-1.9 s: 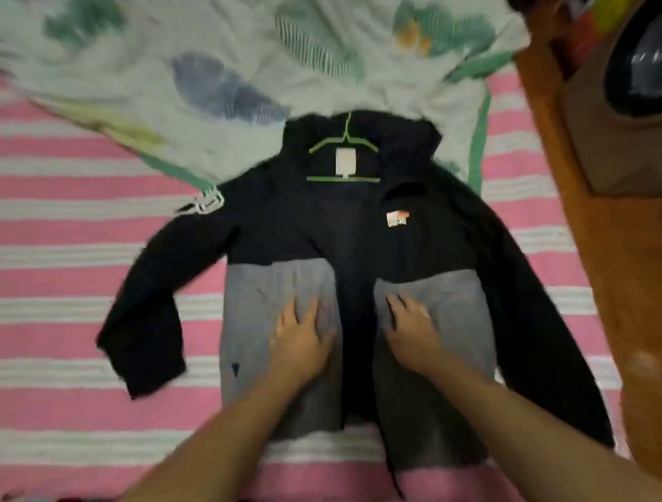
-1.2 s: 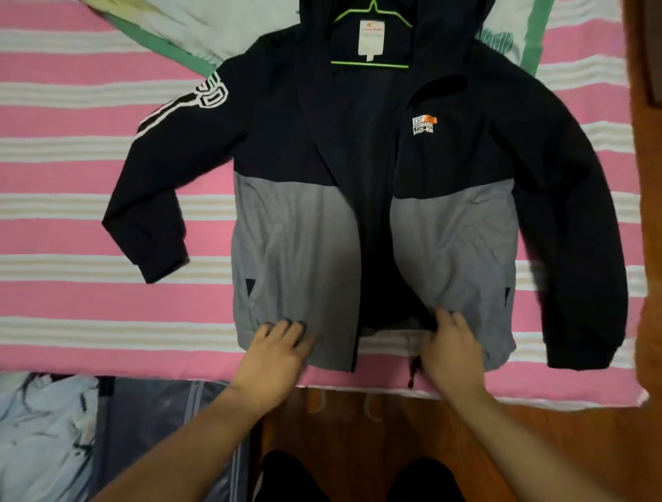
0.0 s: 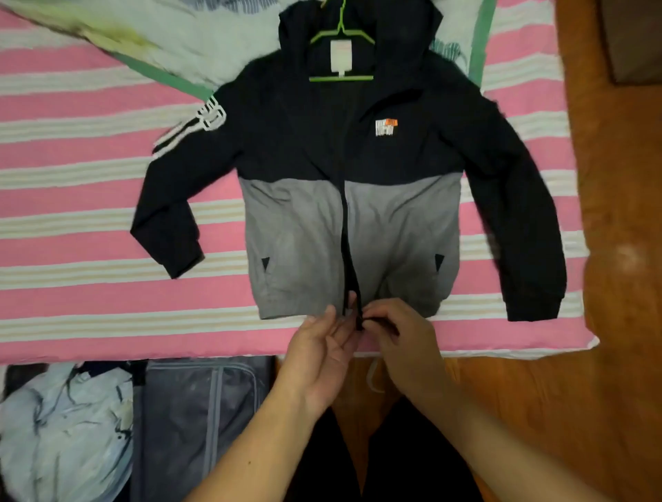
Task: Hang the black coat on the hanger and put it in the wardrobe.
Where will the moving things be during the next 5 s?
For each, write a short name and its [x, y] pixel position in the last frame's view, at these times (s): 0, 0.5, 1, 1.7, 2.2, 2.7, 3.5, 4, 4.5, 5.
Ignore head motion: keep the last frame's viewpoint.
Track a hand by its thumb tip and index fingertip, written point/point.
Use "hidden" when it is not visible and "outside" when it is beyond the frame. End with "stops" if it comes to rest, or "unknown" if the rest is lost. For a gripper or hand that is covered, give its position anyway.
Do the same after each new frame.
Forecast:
black and grey hooded jacket: [350, 181] [336, 128] [330, 137] [325, 158] [324, 159] [321, 154] [317, 161] [321, 164] [325, 167] [322, 171]
left hand: [339, 308]/[343, 302] [312, 272]/[300, 271] [313, 262]/[311, 274] [315, 286]/[309, 298] [318, 290]/[309, 302] [323, 285]/[314, 295] [322, 287]/[310, 305] [330, 299]/[321, 310] [326, 323]/[335, 316] [322, 321]/[332, 325]
right hand: [368, 321]/[365, 316] [334, 295]/[337, 281] [346, 286]/[343, 278] [344, 309]/[346, 308] [340, 312]/[345, 313] [345, 303]/[345, 299] [343, 312]/[345, 310] [351, 309]/[355, 309] [350, 332]/[354, 330] [325, 318]/[333, 320]

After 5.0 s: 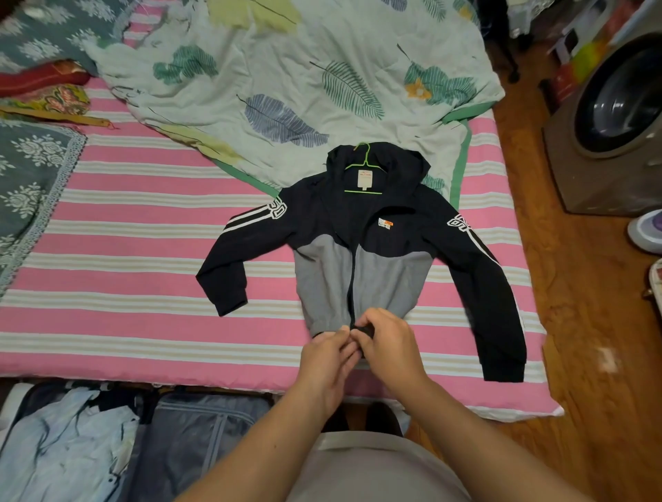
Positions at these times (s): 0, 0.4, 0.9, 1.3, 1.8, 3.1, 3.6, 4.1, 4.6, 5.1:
black and grey hooded jacket: [360, 246] [360, 248] [354, 257] [355, 266] [356, 264] [350, 113] [212, 242] hidden hidden hidden
green hanger: [365, 169] [365, 169] [365, 169] [365, 169] [365, 169] outside outside hidden hidden hidden
left hand: [350, 333]/[356, 337] [336, 345]/[339, 350] [355, 297]/[345, 309] [361, 257]/[345, 260] [356, 239]/[347, 243] outside unknown
right hand: [353, 330]/[358, 331] [369, 291]/[369, 294] [356, 286]/[357, 288] [364, 225]/[365, 226] [367, 173]/[367, 175] outside outside unknown

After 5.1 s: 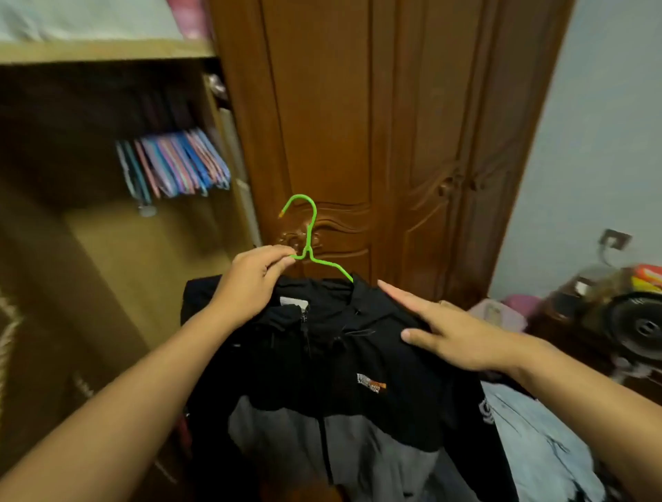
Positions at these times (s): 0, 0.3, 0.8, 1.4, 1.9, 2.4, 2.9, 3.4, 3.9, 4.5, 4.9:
black and grey hooded jacket: [326, 398] [299, 382] [199, 278] [136, 277] [119, 277] [124, 292] [127, 247] [140, 252] [87, 274] [60, 242] [60, 242]
green hanger: [308, 256] [264, 232] [133, 114] [43, 134] [48, 144] [48, 163] [55, 115] [51, 133] outside outside outside
bunch of pink and blue hangers: [153, 166] [153, 166] [153, 166] [153, 166] [153, 166] [153, 166] [153, 166] [153, 166] [153, 166] [157, 157] [159, 150]
left hand: [289, 260]/[295, 256] [246, 236]/[246, 229] outside outside outside outside outside outside outside [153, 161]/[131, 168] [183, 166]/[176, 159]
right hand: [398, 330]/[377, 279] [352, 330]/[320, 285] [214, 224]/[178, 167] [102, 216]/[76, 171] [77, 223]/[63, 183] [86, 227]/[67, 189] [78, 167]/[66, 134] [97, 190]/[91, 165] outside [197, 173]/[189, 157] [197, 175]/[191, 163]

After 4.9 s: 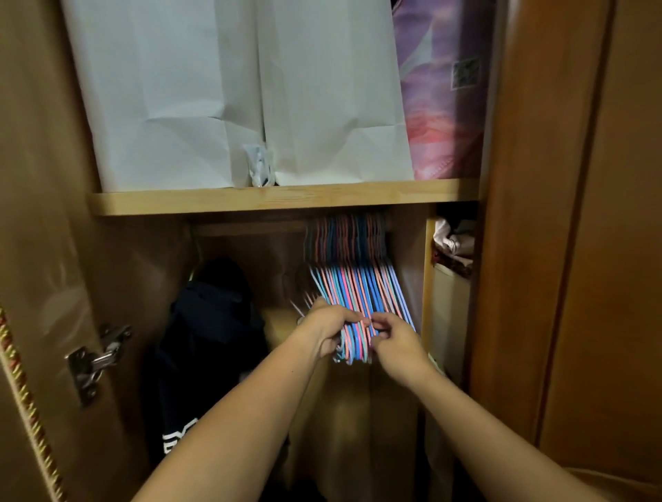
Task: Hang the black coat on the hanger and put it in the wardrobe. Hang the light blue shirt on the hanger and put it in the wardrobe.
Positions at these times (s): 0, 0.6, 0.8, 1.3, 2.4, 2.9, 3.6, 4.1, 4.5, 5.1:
bunch of pink and blue hangers: [339, 295] [321, 295] [309, 295] [297, 287] outside hidden hidden hidden hidden hidden
left hand: [362, 325]/[354, 308] [310, 318]/[323, 308] [308, 322]/[307, 310] [299, 329]/[281, 296] outside unknown
right hand: [377, 343]/[372, 320] [328, 303]/[319, 304] [301, 321]/[297, 313] [281, 316]/[277, 308] outside unknown

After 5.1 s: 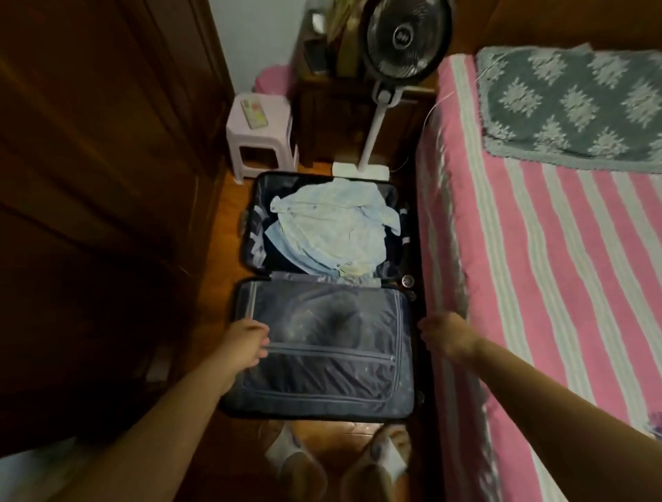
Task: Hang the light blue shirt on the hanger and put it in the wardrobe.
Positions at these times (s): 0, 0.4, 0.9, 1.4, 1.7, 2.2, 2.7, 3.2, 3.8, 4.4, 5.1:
light blue plaid shirt: [333, 228] [333, 228] [331, 224] [355, 278] [344, 315] [307, 366] [335, 335] [350, 359] [376, 376] [432, 406] [441, 415]
left hand: [263, 334]/[272, 335] [286, 333]/[288, 316] [287, 337]/[290, 321] [345, 320]/[354, 330] [303, 416]/[315, 418] [235, 402]/[240, 414] [253, 308]/[268, 289] [272, 247]/[277, 243] [336, 308]/[334, 296] [451, 400]/[433, 398] [459, 418]/[441, 413]
right hand: [424, 337]/[415, 332] [347, 300]/[344, 293] [332, 262]/[328, 259] [357, 371]/[358, 361] [365, 366]/[348, 351] [322, 343]/[323, 343] [414, 350]/[411, 330] outside/[483, 478] [558, 319]/[533, 296] outside outside

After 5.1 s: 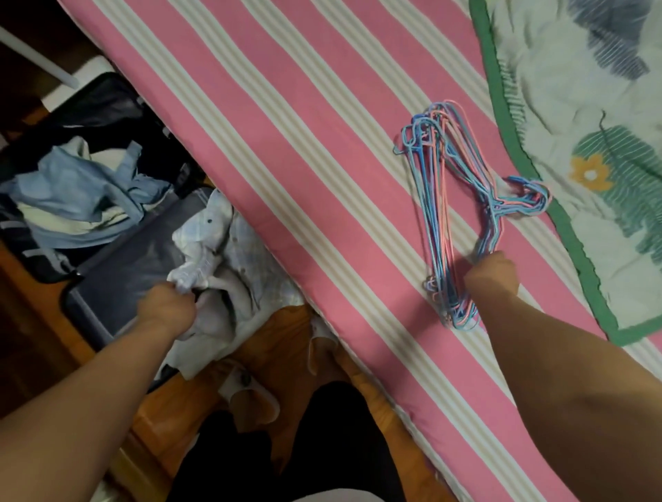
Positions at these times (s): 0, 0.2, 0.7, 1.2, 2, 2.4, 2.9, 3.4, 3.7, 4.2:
light blue plaid shirt: [228, 285] [227, 287] [78, 342] outside hidden hidden hidden hidden hidden hidden
light blue hanger: [471, 207] [477, 208] [221, 276] outside hidden hidden hidden hidden hidden hidden
left hand: [187, 294]/[178, 300] [185, 297]/[179, 301] outside outside unknown
right hand: [479, 273]/[494, 266] [487, 275]/[502, 267] [320, 311]/[302, 282] outside unknown

